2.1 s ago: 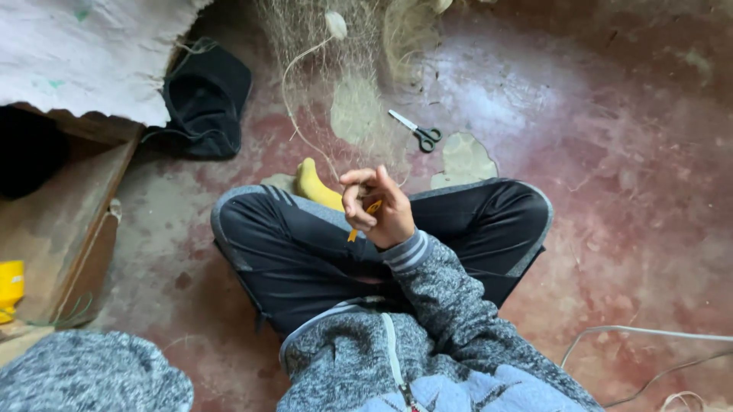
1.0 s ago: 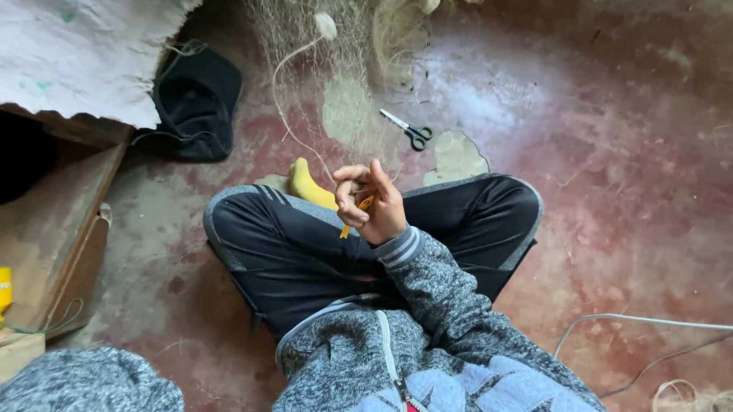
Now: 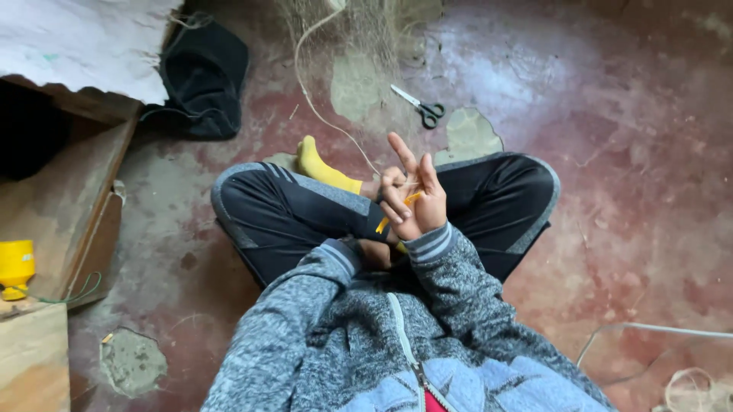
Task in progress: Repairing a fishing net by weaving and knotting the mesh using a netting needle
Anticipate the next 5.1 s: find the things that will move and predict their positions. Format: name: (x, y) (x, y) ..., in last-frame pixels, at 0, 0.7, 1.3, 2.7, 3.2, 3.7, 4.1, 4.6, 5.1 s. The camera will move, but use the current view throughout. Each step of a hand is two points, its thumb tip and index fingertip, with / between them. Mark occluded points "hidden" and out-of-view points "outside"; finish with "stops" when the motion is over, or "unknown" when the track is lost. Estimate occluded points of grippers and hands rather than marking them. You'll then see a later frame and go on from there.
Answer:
fishing net with white floats: (361, 51) (364, 59) (354, 49) (302, 69) (276, 85) (294, 89) (302, 81) (298, 85) (300, 91)
orange netting needle: (400, 209) (405, 210) (400, 216) (346, 258) (311, 213) (384, 234) (405, 239) (410, 235) (414, 239)
left hand: (392, 265)/(386, 271) (390, 268)/(383, 261) (389, 243)/(385, 238) (169, 227)/(273, 161) (143, 259)/(240, 213) (181, 220)/(237, 177) (204, 185)/(268, 189) (193, 197)/(259, 191) (189, 181)/(234, 172)
right hand: (427, 159)/(393, 137) (442, 160)/(404, 136) (432, 158)/(390, 138) (359, 211)/(327, 202) (366, 157)/(282, 142) (411, 207)/(401, 203) (430, 208)/(424, 212) (438, 203)/(429, 210) (433, 204)/(416, 207)

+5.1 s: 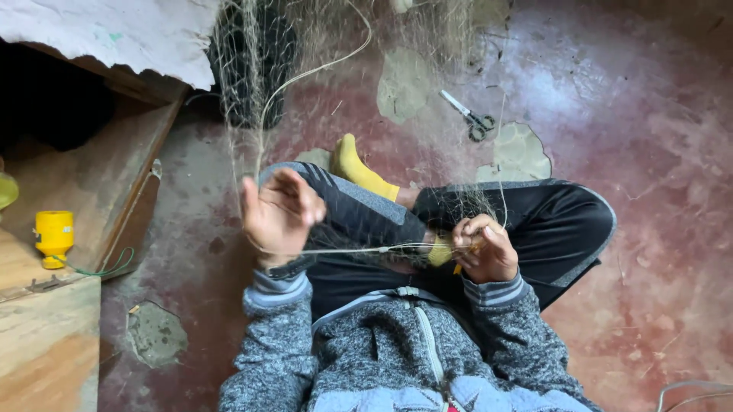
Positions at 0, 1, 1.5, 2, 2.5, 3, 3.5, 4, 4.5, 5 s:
fishing net with white floats: (366, 97) (348, 94) (348, 98) (365, 83) (413, 65) (372, 84) (357, 101) (390, 98) (404, 108) (391, 108)
orange netting needle: (462, 263) (465, 254) (464, 254) (465, 254) (388, 259) (402, 253) (374, 207) (463, 240) (464, 251) (465, 261)
left hand: (242, 182)/(289, 177) (181, 202)/(226, 183) (196, 204)/(232, 184) (181, 192)/(192, 172) (242, 197)/(260, 202) (268, 195)/(310, 165) (226, 227)/(242, 176) (287, 197)/(300, 206) (336, 228)/(344, 230) (280, 220)/(285, 239)
right hand: (487, 231)/(467, 230) (477, 221)/(462, 214) (472, 221)/(460, 214) (474, 227)/(462, 214) (381, 236)/(371, 210) (406, 222)/(391, 183) (433, 183)/(341, 138) (502, 219)/(494, 221) (463, 211)/(444, 192) (503, 244)/(494, 247)

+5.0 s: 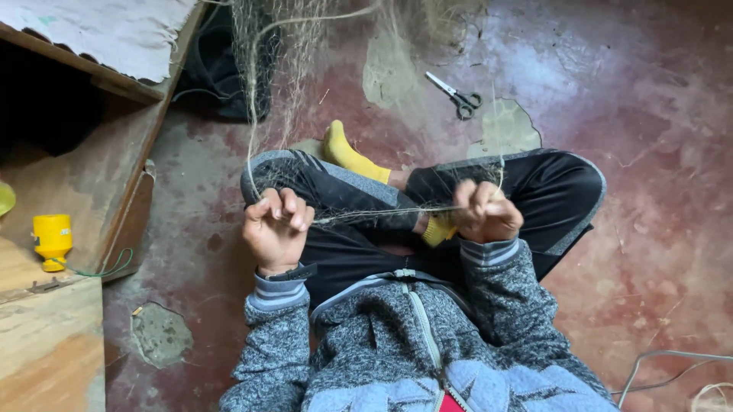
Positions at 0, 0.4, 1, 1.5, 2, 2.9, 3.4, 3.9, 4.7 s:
fishing net with white floats: (366, 80) (360, 86) (352, 99) (352, 94) (356, 78) (345, 43) (339, 42) (367, 30) (396, 24)
orange netting needle: (454, 229) (457, 231) (466, 267) (485, 286) (487, 282) (470, 222) (467, 216) (416, 230) (402, 195)
left hand: (267, 201)/(274, 219) (246, 202)/(257, 222) (224, 228)/(238, 218) (220, 243)/(231, 247) (228, 221)/(241, 214) (214, 194)/(224, 196) (197, 180)/(208, 182) (193, 104)/(201, 104) (302, 143)/(327, 138)
right hand: (490, 208)/(481, 212) (507, 202)/(489, 218) (491, 231)/(491, 252) (515, 241)/(510, 268) (525, 231)/(506, 264) (490, 183)/(476, 179) (484, 177)/(469, 176) (429, 198)/(419, 156) (408, 158)/(395, 124)

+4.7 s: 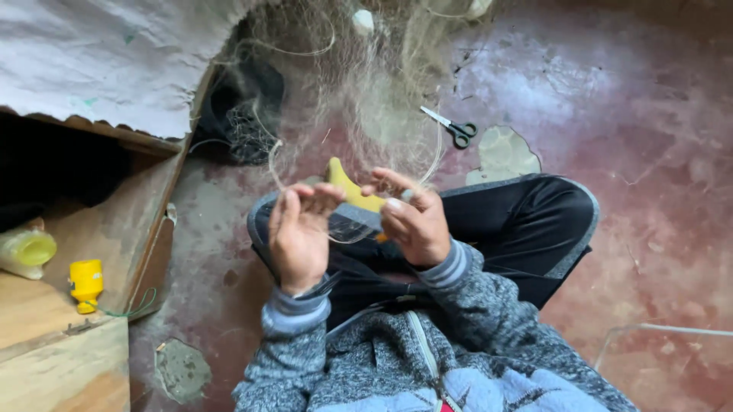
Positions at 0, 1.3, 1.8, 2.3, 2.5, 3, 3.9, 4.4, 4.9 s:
fishing net with white floats: (366, 86) (297, 75) (354, 20) outside outside (369, 7) (383, 97) (389, 113) (371, 110)
orange netting needle: (385, 237) hidden hidden hidden hidden hidden (463, 251) (468, 254) (468, 256)
right hand: (388, 203)/(376, 171) (349, 90)/(359, 95) outside outside (475, 49)/(477, 50) (354, 229)/(338, 231) (480, 217)/(478, 181) (485, 221)/(490, 183) (484, 223)/(486, 189)

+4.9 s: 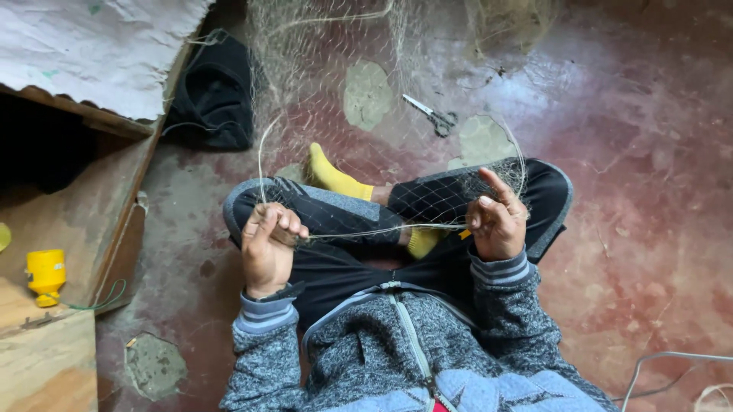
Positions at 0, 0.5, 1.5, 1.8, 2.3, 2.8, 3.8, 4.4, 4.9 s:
fishing net with white floats: (378, 86) (367, 90) (360, 96) (373, 92) (320, 91) (296, 85) (346, 49) (318, 62) (295, 61)
orange netting needle: (468, 232) (466, 232) hidden hidden hidden (454, 243) (524, 127) (622, 107) hidden
left hand: (269, 210)/(279, 214) (245, 211)/(254, 214) (315, 165)/(304, 137) (322, 121)/(324, 111) (218, 168)/(229, 171) (224, 177)/(232, 178) (130, 180)/(139, 178) (147, 184)/(164, 188) (172, 199)/(183, 198)
right hand: (484, 200)/(486, 167) (482, 198)/(484, 166) (365, 284)/(344, 282) (369, 282)/(350, 279) (376, 262)/(359, 248) (418, 232)/(418, 205) (571, 60)/(560, 62) (683, 35)/(650, 80) (627, 40)/(621, 40)

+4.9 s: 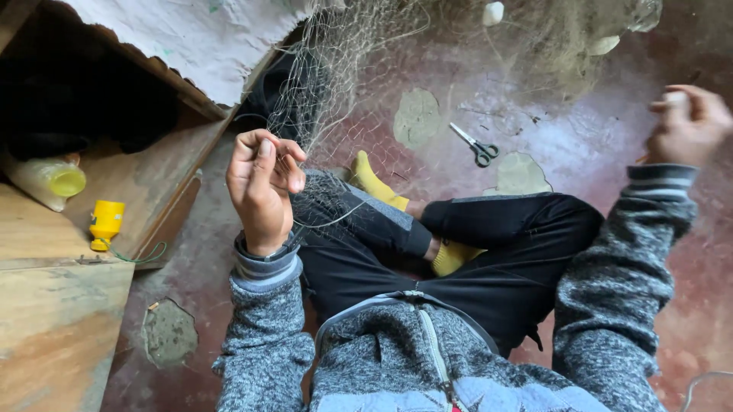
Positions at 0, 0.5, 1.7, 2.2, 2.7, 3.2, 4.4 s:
fishing net with white floats: (378, 63) (373, 54) (399, 80) (410, 84) (408, 90) (417, 80) (547, 25)
left hand: (268, 144)/(275, 146) (288, 150)/(295, 151) (287, 174)/(296, 176) (281, 176)/(291, 177) (280, 175)/(286, 175) (255, 176)/(241, 165) (502, 138)/(513, 123)
right hand: (674, 95)/(669, 95) (361, 170)/(353, 150) (396, 228)/(390, 222) (384, 251)/(374, 240) (347, 297)/(329, 272) (373, 278)/(357, 248) (561, 148)/(553, 133)

